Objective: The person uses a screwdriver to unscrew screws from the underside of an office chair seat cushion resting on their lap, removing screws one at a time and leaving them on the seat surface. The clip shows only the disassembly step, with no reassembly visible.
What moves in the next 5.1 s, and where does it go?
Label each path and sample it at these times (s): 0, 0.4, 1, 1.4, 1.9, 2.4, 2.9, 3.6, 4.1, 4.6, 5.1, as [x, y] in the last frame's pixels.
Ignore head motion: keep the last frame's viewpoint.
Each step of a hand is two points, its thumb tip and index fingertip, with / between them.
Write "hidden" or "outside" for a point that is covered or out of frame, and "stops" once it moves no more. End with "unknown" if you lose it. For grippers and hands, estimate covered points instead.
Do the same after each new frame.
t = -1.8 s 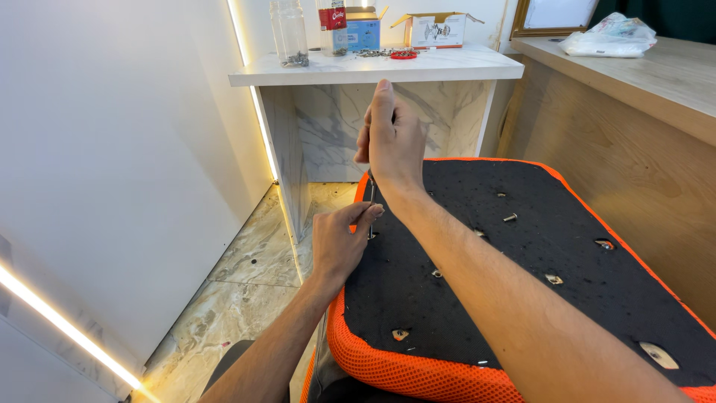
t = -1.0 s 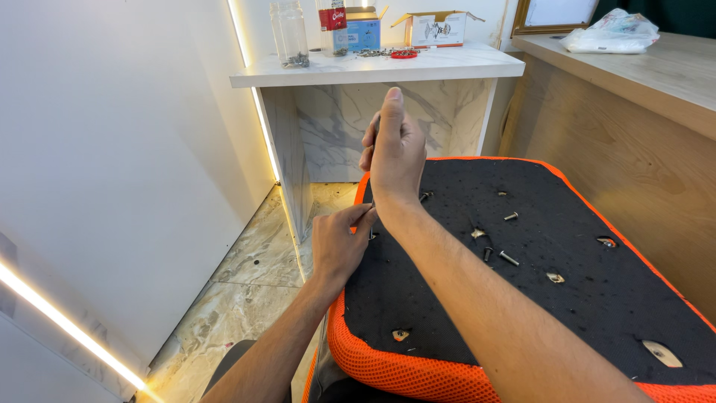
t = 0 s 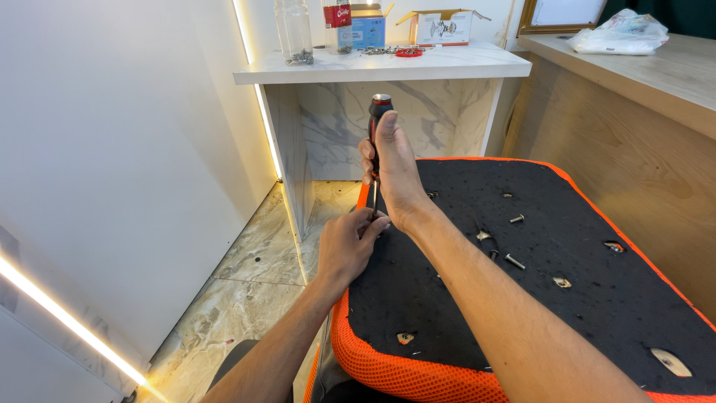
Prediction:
red and black screwdriver: [376, 166] [366, 172] [383, 173] [454, 173] [438, 232] [508, 215] [559, 220] [569, 241] [563, 240] [573, 235] [576, 238]
orange and black chair seat cushion: [509, 271] [509, 271] [509, 271] [509, 271] [509, 271] [509, 271] [509, 271] [491, 268] [480, 263] [482, 249] [492, 267]
long dark screw: hidden hidden hidden [377, 222] [406, 236] [467, 245] hidden hidden hidden [451, 244] [451, 244]
left hand: [385, 220]/[383, 219] [380, 226]/[377, 218] [383, 226]/[382, 220] [386, 225]/[387, 220] [411, 240]/[411, 230] [474, 249]/[470, 237] [462, 237]/[439, 209] [443, 239]/[420, 206] [435, 233]/[412, 187] [576, 281]/[527, 219] [543, 286]/[534, 260]
right hand: [396, 116]/[369, 136] [384, 124]/[360, 147] [425, 120]/[376, 148] [509, 135]/[463, 147] [430, 190]/[423, 211] [530, 165]/[493, 170] [560, 175]/[557, 189] [558, 228]/[571, 237] [558, 225]/[591, 225] [566, 215]/[609, 210] [569, 199]/[563, 207]

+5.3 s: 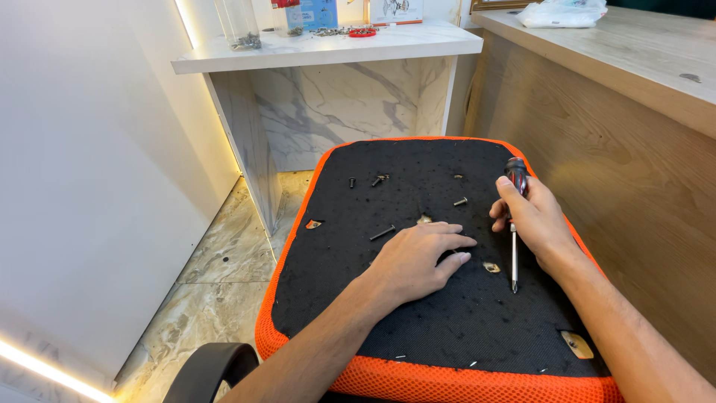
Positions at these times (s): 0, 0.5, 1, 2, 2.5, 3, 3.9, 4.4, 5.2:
red and black screwdriver: [514, 218] [533, 220] [533, 217] [527, 197] [526, 206] [499, 216] [494, 226] [498, 224] [507, 228]
left hand: [468, 261]/[472, 245] [477, 289]/[479, 278] [483, 297]/[490, 267] [479, 293]/[484, 276] [478, 290]/[478, 274] [477, 290]/[479, 269] stops
right hand: [503, 177]/[501, 194] [556, 176]/[537, 186] [548, 183]/[543, 186] [544, 163]/[543, 149] [540, 166]/[532, 152] [492, 194]/[514, 173] [487, 205]/[486, 194] [486, 213]/[512, 164] [499, 204]/[521, 166]

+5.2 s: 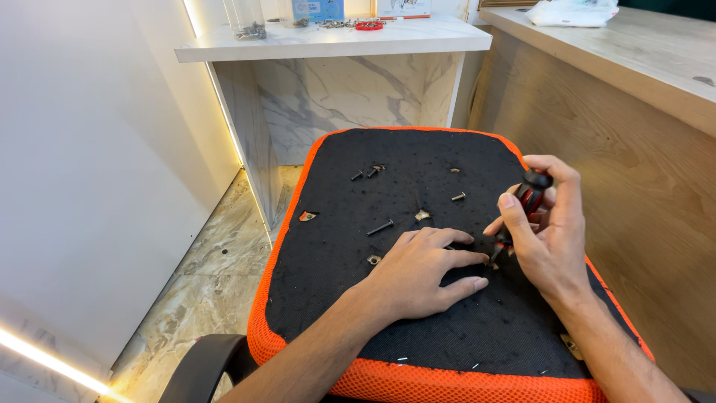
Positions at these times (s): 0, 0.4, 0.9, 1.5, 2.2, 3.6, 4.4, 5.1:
red and black screwdriver: [512, 224] [524, 222] [542, 225] [513, 223] [574, 180] [515, 227] [560, 234] [575, 233]
left hand: [482, 286]/[483, 263] [483, 286]/[485, 263] [482, 288]/[486, 266] [482, 289]/[481, 264] [468, 272]/[466, 253] [444, 251]/[428, 247] [489, 280]/[490, 274] [527, 273]/[517, 264]
right hand: [505, 199]/[529, 159] [519, 204]/[554, 161] [541, 195]/[588, 169] [483, 212]/[491, 215] [620, 146]/[599, 153] [529, 186]/[510, 202] [596, 187]/[565, 201] [614, 206]/[594, 212]

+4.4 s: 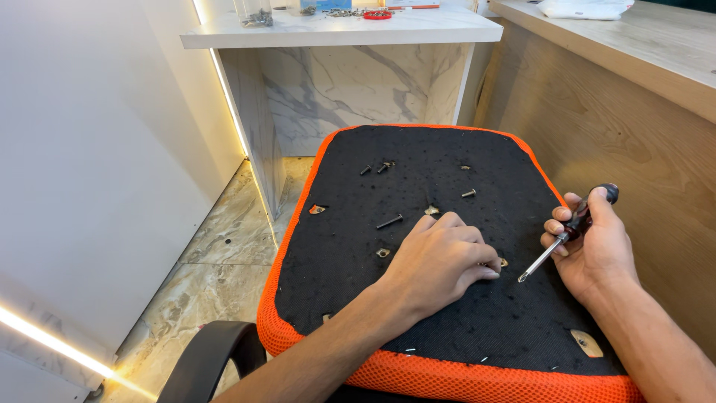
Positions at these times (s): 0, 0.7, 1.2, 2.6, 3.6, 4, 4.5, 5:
red and black screwdriver: [565, 234] [580, 233] [585, 237] [592, 230] [544, 186] [548, 189] stops
steel screw: hidden [515, 262] [515, 263] hidden [506, 233] [500, 253] [494, 254] [492, 252]
left hand: [492, 277]/[494, 272] [531, 272]/[521, 262] [523, 270]/[522, 260] [502, 262]/[506, 253] [504, 239]/[496, 246] [499, 262]/[497, 247] [497, 263]/[496, 249] [494, 264]/[496, 248]
right hand: [604, 187]/[571, 201] [621, 207]/[600, 213] [611, 212]/[602, 214] [620, 199]/[618, 201] [536, 187]/[614, 110] [541, 182]/[612, 107] [534, 192]/[608, 124] [547, 188]/[613, 125]

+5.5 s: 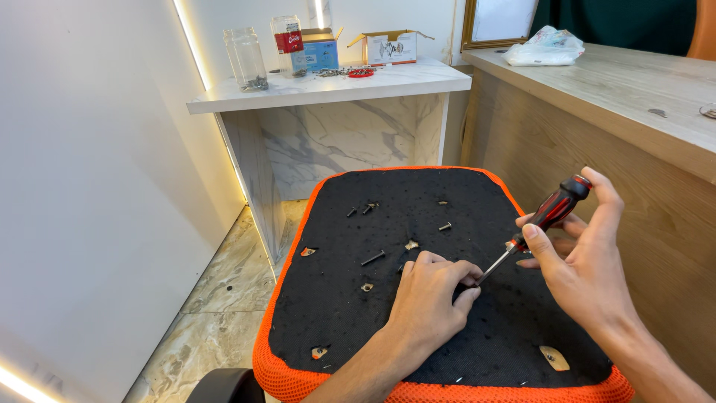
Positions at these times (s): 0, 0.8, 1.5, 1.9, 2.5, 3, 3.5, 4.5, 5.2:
red and black screwdriver: [530, 232] [505, 233] [509, 223] [523, 224] [527, 226] [524, 226] [521, 225] [503, 228] [497, 227]
left hand: [477, 295]/[479, 281] [481, 296]/[477, 273] [470, 298]/[471, 281] [464, 318]/[473, 291] [466, 318]/[473, 292] [466, 320]/[472, 293] [468, 319]/[472, 292] [472, 317]/[470, 291] [445, 273]/[435, 246]
right hand: [531, 227]/[587, 173] [500, 234]/[551, 172] [513, 212]/[550, 158] [536, 207]/[578, 158] [541, 208]/[577, 158] [539, 208]/[578, 157] [524, 209]/[575, 158] [490, 227]/[520, 160] [496, 222]/[512, 150]

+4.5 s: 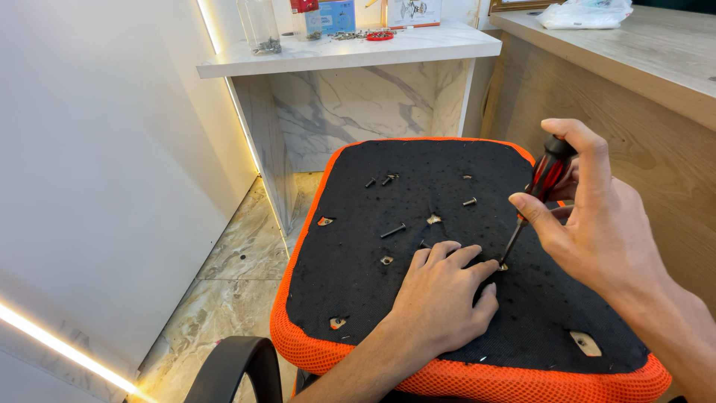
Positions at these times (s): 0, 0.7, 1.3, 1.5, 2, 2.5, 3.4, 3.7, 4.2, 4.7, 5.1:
left hand: [492, 293]/[490, 266] [466, 247]/[455, 220] [360, 224]/[331, 201] [355, 227]/[327, 202] [356, 232]/[327, 205] [360, 228]/[326, 194] [483, 294]/[482, 265] stops
right hand: [518, 200]/[560, 127] [527, 195]/[552, 115] [515, 202]/[557, 124] [518, 196]/[569, 124] [529, 196]/[571, 119] [528, 192]/[581, 121] [509, 193]/[551, 119] [521, 200]/[566, 126] [516, 197]/[553, 120] [521, 199]/[559, 117] [513, 194]/[549, 114]

